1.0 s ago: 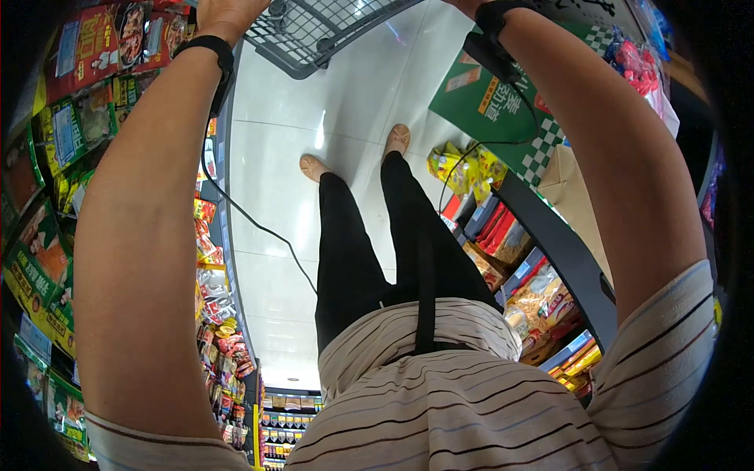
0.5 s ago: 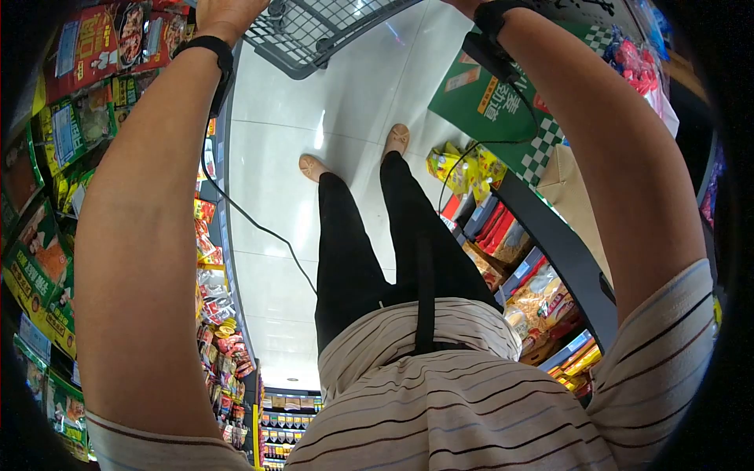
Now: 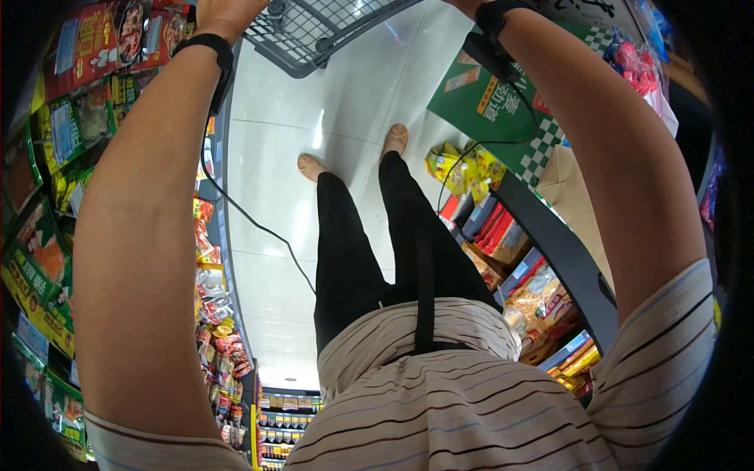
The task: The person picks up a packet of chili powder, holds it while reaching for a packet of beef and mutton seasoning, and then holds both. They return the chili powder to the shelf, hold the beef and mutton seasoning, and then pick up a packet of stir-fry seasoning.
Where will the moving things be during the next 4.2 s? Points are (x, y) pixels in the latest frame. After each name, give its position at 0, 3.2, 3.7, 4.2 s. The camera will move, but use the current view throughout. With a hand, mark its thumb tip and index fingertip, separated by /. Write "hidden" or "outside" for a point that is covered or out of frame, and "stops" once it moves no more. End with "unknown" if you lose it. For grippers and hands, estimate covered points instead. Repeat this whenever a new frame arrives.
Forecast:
gray wire shopping cart: (320, 18) hidden hidden (336, 57)

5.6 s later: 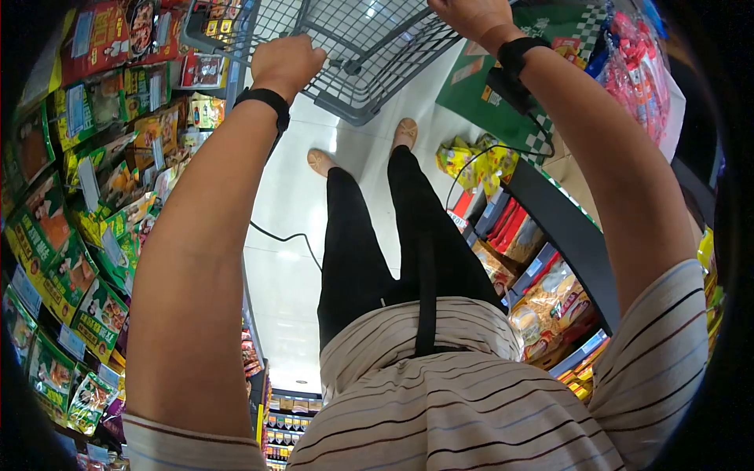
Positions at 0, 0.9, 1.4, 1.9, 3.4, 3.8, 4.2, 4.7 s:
gray wire shopping cart: (349, 26) (356, 26) (358, 27) (359, 30) (366, 35) stops
left hand: (315, 51)/(301, 55) (319, 51)/(305, 56) (320, 54)/(307, 60) (323, 54)/(310, 60) (329, 63)/(317, 69) stops
right hand: outside outside/(456, 1) outside/(458, 3) outside/(459, 5) (452, 4)/(467, 12) stops

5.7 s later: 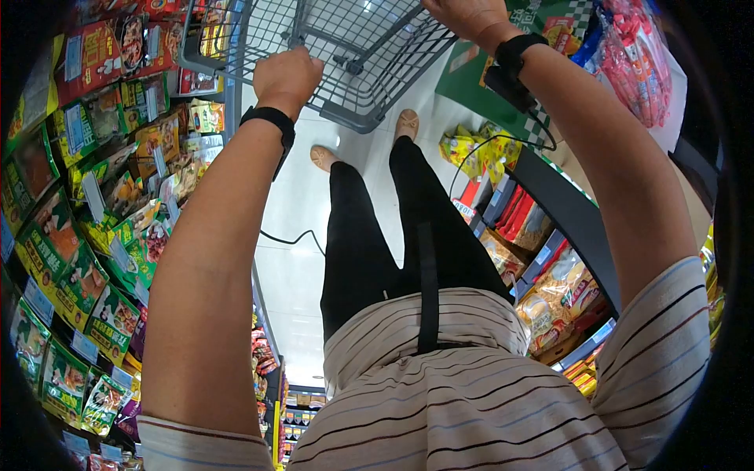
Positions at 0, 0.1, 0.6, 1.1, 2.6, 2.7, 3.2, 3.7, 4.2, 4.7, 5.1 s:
gray wire shopping cart: (346, 28) (346, 27) (338, 23) (335, 17) (333, 13) (333, 13) (333, 12) (333, 13) (333, 11) (333, 5) (334, 2)
left hand: (310, 60)/(300, 67) (310, 59)/(300, 65) (301, 54)/(292, 57) (297, 48)/(288, 53) (295, 40)/(286, 46) (295, 40)/(286, 46) (295, 40)/(287, 45) (296, 37)/(286, 43) (296, 35)/(286, 41) (295, 31)/(287, 36) (295, 29)/(285, 34)

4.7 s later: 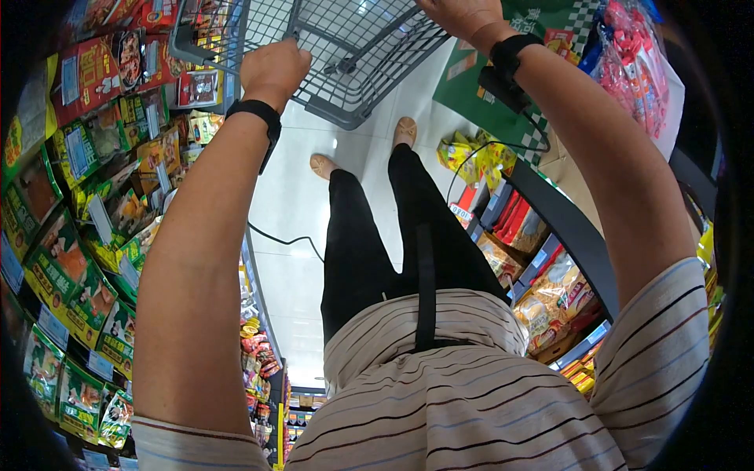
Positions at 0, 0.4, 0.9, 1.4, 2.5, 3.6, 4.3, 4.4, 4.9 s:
gray wire shopping cart: (337, 27) (337, 24) (338, 25) (339, 29) (346, 38) (364, 51) (359, 38) (358, 36) (353, 32)
left hand: (299, 53)/(289, 57) (298, 50)/(288, 54) (300, 50)/(289, 54) (302, 48)/(289, 53) (286, 62)/(275, 66) (295, 95)/(281, 107) (303, 95)/(288, 106) (302, 94)/(288, 106) (298, 89)/(284, 103)
right hand: outside outside outside outside (427, 5)/(443, 13) (439, 39)/(448, 40) (435, 34)/(447, 33) (436, 32)/(447, 32) (433, 26)/(442, 25)

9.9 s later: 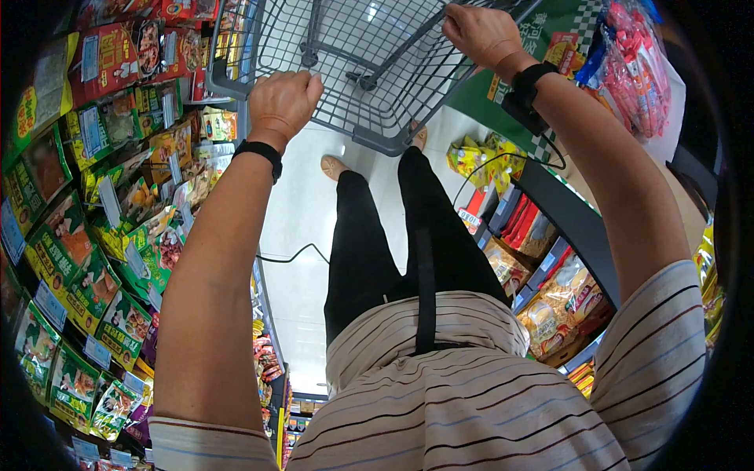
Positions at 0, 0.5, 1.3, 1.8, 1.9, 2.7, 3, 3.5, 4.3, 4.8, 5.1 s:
gray wire shopping cart: (370, 31) (370, 31) (369, 34) (368, 38) (370, 40) (368, 38) (378, 14) outside outside outside outside
left hand: (316, 76)/(303, 89) (315, 77)/(303, 88) (315, 75)/(303, 87) (315, 75)/(302, 89) (315, 75)/(302, 88) (328, 92)/(315, 106) (328, 95)/(315, 111) (337, 103)/(327, 117) (316, 61)/(308, 75) (308, 45)/(302, 57) (259, 102)/(260, 106)
right hand: (445, 20)/(455, 20) (445, 20)/(453, 19) (445, 19)/(455, 19) (449, 18)/(465, 27) (449, 19)/(466, 27) (455, 34)/(463, 33) (455, 37)/(467, 37) (461, 34)/(470, 31) outside outside outside

